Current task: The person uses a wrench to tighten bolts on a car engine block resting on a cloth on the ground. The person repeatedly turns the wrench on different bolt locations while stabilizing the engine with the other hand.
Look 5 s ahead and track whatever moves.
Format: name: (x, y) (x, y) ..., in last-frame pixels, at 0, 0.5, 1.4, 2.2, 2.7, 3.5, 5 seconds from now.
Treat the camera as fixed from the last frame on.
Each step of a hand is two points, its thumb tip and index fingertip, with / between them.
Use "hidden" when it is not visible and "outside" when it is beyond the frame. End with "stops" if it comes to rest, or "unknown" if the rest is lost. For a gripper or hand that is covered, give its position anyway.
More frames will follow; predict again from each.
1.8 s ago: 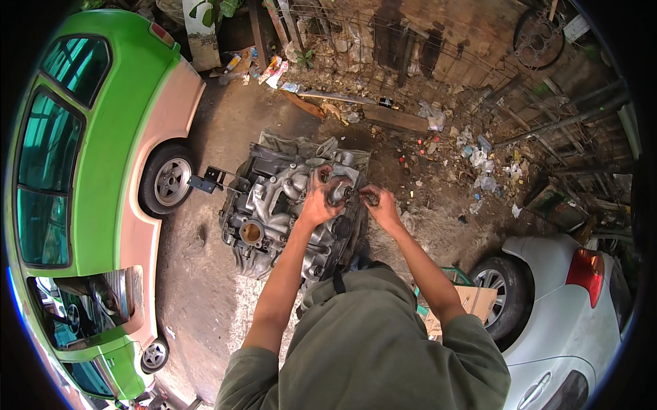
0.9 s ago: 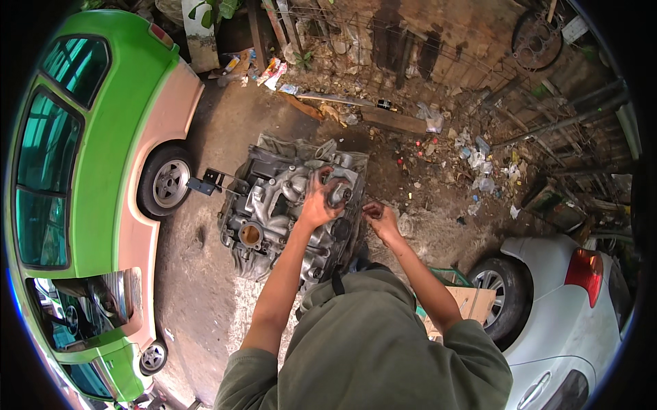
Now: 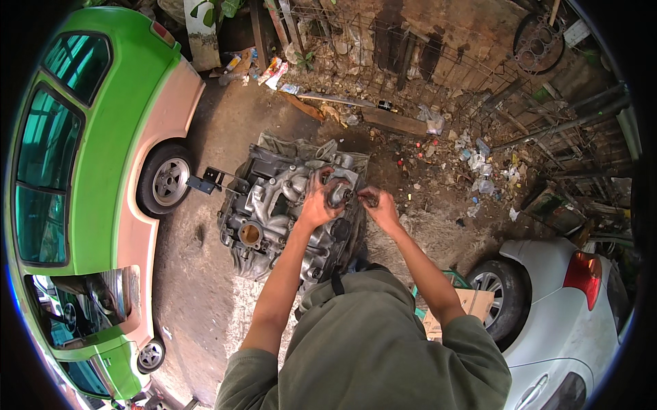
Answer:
small metal wrench: (362, 196) (360, 208) (362, 182) (351, 211) (363, 204) (363, 184) (363, 207)
right hand: (359, 201)/(359, 194) (358, 216)/(360, 209) (365, 192)/(359, 184) (351, 215)/(352, 210) (364, 210)/(366, 204) (369, 189)/(364, 181) (364, 214)/(365, 209)

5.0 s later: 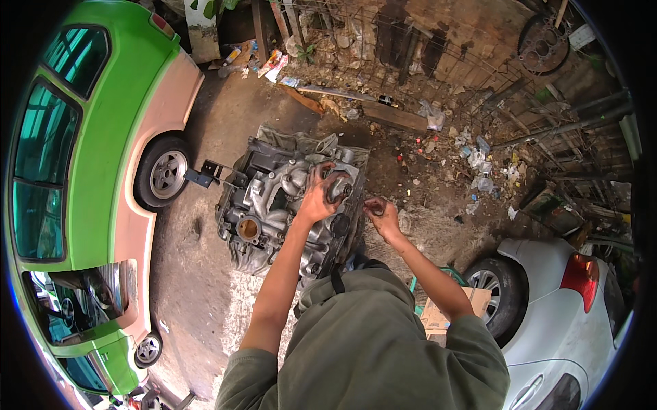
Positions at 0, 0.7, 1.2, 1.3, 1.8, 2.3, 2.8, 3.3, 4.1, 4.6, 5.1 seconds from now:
small metal wrench: (362, 202) (364, 179) (360, 171) (362, 174) (355, 209) (365, 187) (364, 178) (363, 172) (359, 200) (365, 196) (363, 178)
right hand: (363, 210)/(364, 204) (369, 188)/(361, 180) (370, 185)/(358, 178) (369, 188)/(360, 181) (358, 213)/(358, 207) (372, 191)/(370, 183) (372, 187)/(360, 177) (368, 186)/(358, 179) (355, 206)/(354, 198) (367, 203)/(367, 197) (369, 186)/(361, 179)

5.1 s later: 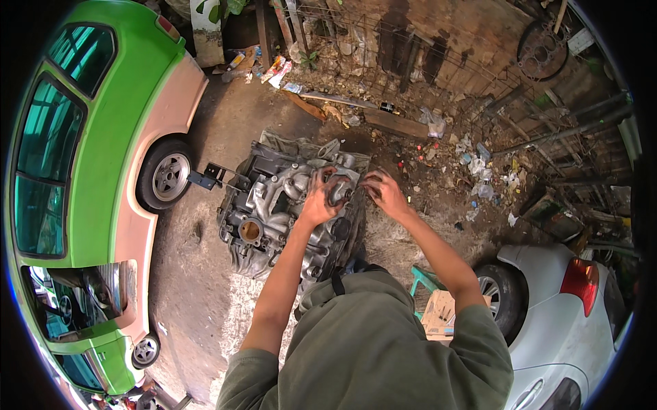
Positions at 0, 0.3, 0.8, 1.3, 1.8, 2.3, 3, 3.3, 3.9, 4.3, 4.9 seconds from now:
small metal wrench: (364, 183) (362, 176) (360, 175) (361, 179) (355, 213) (366, 189) (361, 173) (358, 171) (350, 211) (365, 200) (364, 176)
right hand: (370, 191)/(363, 184) (368, 191)/(357, 185) (369, 188)/(358, 186) (369, 190)/(358, 185) (356, 218)/(357, 211) (372, 193)/(370, 185) (370, 188)/(359, 182) (368, 186)/(354, 184) (351, 218)/(354, 209) (367, 206)/(367, 199) (369, 189)/(358, 183)

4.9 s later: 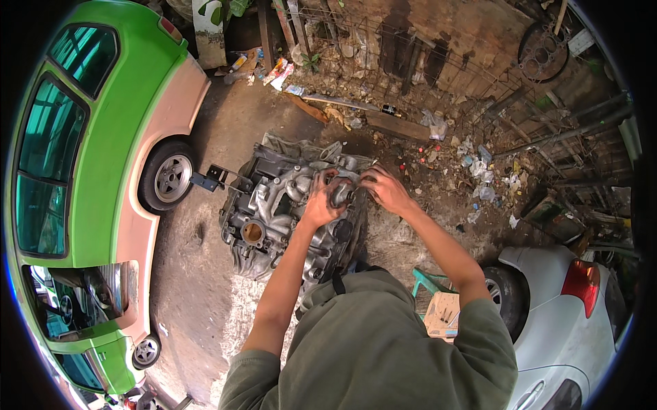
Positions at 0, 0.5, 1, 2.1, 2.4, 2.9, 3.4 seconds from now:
small metal wrench: (365, 178) (362, 176) (356, 212) (362, 177) (365, 190) (357, 216) (366, 197)
right hand: (370, 191)/(360, 186) (370, 195)/(357, 189) (355, 222)/(356, 212) (369, 191)/(356, 186) (368, 197)/(360, 191) (359, 218)/(360, 213) (370, 200)/(369, 192)

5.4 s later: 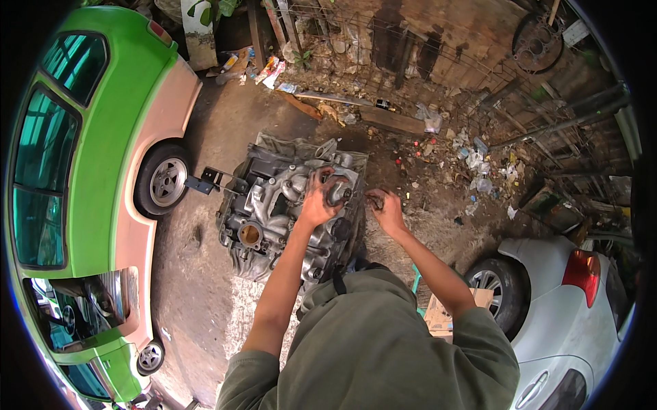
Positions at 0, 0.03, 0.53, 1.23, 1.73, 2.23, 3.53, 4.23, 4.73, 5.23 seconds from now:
small metal wrench: (365, 195) (366, 193) (362, 176) (361, 169) (350, 208) (365, 190) (359, 176) (361, 193) (353, 208) (362, 201)
right hand: (370, 205)/(368, 196) (372, 202)/(369, 192) (371, 184)/(359, 177) (366, 186)/(354, 181) (351, 217)/(353, 208) (370, 195)/(366, 188) (367, 182)/(357, 179) (361, 198)/(359, 192) (353, 210)/(353, 202) (362, 207)/(362, 200)

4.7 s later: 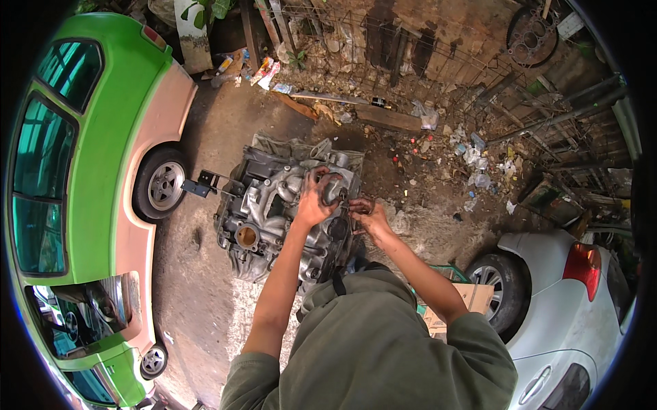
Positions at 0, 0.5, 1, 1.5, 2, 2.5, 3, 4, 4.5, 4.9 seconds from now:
small metal wrench: (350, 210) (359, 203) (359, 197) (358, 197) (353, 209) (359, 198) (356, 199) (358, 197) (349, 211) (356, 209)
right hand: (350, 212)/(349, 204) (359, 209)/(359, 202) (357, 201)/(356, 194) (354, 203)/(355, 195) (349, 217)/(352, 206) (358, 202)/(358, 195) (354, 208)/(354, 200) (358, 202)/(357, 195) (347, 218)/(349, 209) (356, 218)/(358, 210)

